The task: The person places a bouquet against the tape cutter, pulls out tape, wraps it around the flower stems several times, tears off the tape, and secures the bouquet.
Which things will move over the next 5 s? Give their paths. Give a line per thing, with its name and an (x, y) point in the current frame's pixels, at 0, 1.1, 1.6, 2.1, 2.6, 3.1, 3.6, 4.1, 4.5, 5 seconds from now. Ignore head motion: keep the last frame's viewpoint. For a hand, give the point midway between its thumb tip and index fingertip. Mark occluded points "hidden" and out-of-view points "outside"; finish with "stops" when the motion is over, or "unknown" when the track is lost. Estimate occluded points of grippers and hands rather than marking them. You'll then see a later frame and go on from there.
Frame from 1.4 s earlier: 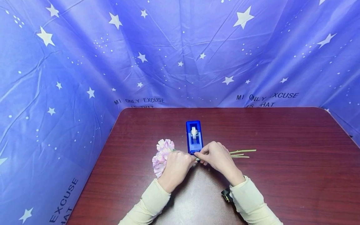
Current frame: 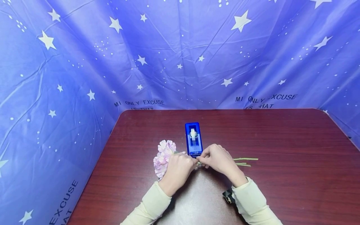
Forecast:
pink flower bouquet with green stems: (165, 156) (166, 154) (163, 154) (159, 156) (156, 155) (157, 156) (157, 156) (159, 158) stops
left hand: (201, 166) (202, 160) (199, 159) (196, 155) (194, 149) (195, 149) (196, 149) (196, 151) (194, 147) (194, 148)
right hand: (204, 162) (205, 159) (203, 151) (198, 150) (196, 153) (196, 146) stops

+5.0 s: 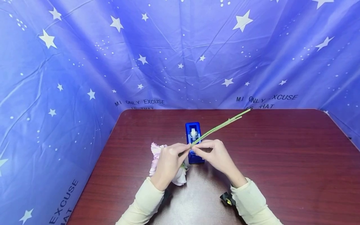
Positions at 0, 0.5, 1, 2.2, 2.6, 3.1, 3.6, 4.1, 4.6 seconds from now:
pink flower bouquet with green stems: (160, 159) (158, 158) (156, 156) (157, 141) (161, 133) (165, 120) (172, 110) (180, 105) (193, 104)
left hand: (195, 148) (194, 148) (192, 148) (189, 148) (189, 146) (198, 145) (210, 159) (214, 164) (217, 166)
right hand: (197, 149) (196, 150) (198, 146) (200, 150) (199, 153) (200, 148) (202, 143) (201, 141) (207, 143)

